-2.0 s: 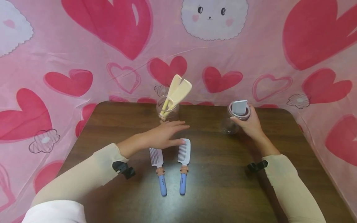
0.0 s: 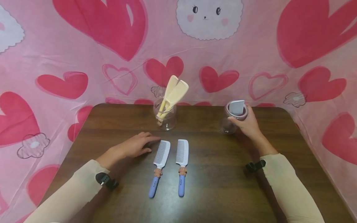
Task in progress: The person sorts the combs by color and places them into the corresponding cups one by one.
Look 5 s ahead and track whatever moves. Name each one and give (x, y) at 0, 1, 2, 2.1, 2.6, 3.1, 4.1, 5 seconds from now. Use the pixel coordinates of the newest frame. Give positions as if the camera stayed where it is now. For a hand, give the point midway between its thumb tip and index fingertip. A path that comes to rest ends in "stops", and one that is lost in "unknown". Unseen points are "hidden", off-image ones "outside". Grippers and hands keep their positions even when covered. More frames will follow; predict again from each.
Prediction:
light blue comb with purple handle: (159, 168) (160, 168) (159, 153) (162, 148) (174, 125) (188, 105) (220, 88) (234, 101)
left hand: (155, 146) (169, 148) (159, 125) (159, 121) (162, 106) (173, 89) (208, 71) (224, 83)

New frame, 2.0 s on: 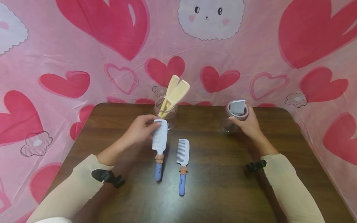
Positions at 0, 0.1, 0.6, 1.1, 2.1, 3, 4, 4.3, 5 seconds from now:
light blue comb with purple handle: (160, 152) (163, 147) (175, 124) (190, 105) (222, 88) (235, 100) stops
left hand: (160, 124) (161, 120) (163, 105) (174, 88) (210, 71) (225, 83) (219, 83) (216, 84) (209, 106)

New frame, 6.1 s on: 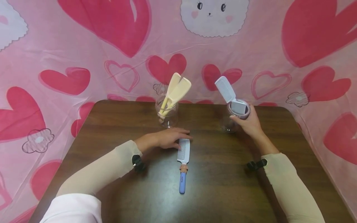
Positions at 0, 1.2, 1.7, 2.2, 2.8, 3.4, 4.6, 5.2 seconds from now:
light blue comb with purple handle: (184, 164) (183, 163) (186, 158) (192, 144) (199, 118) (211, 99) (224, 101) (230, 104)
left hand: (187, 145) (181, 145) (183, 136) (182, 125) (183, 102) (194, 85) (213, 86) (222, 86)

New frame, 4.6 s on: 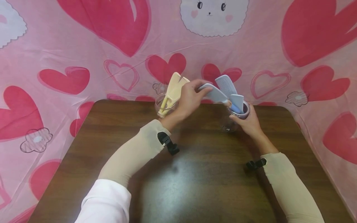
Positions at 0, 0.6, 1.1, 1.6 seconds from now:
light blue comb with purple handle: (224, 100) (230, 104) stops
left hand: (213, 86) (221, 86) (227, 88) (226, 88)

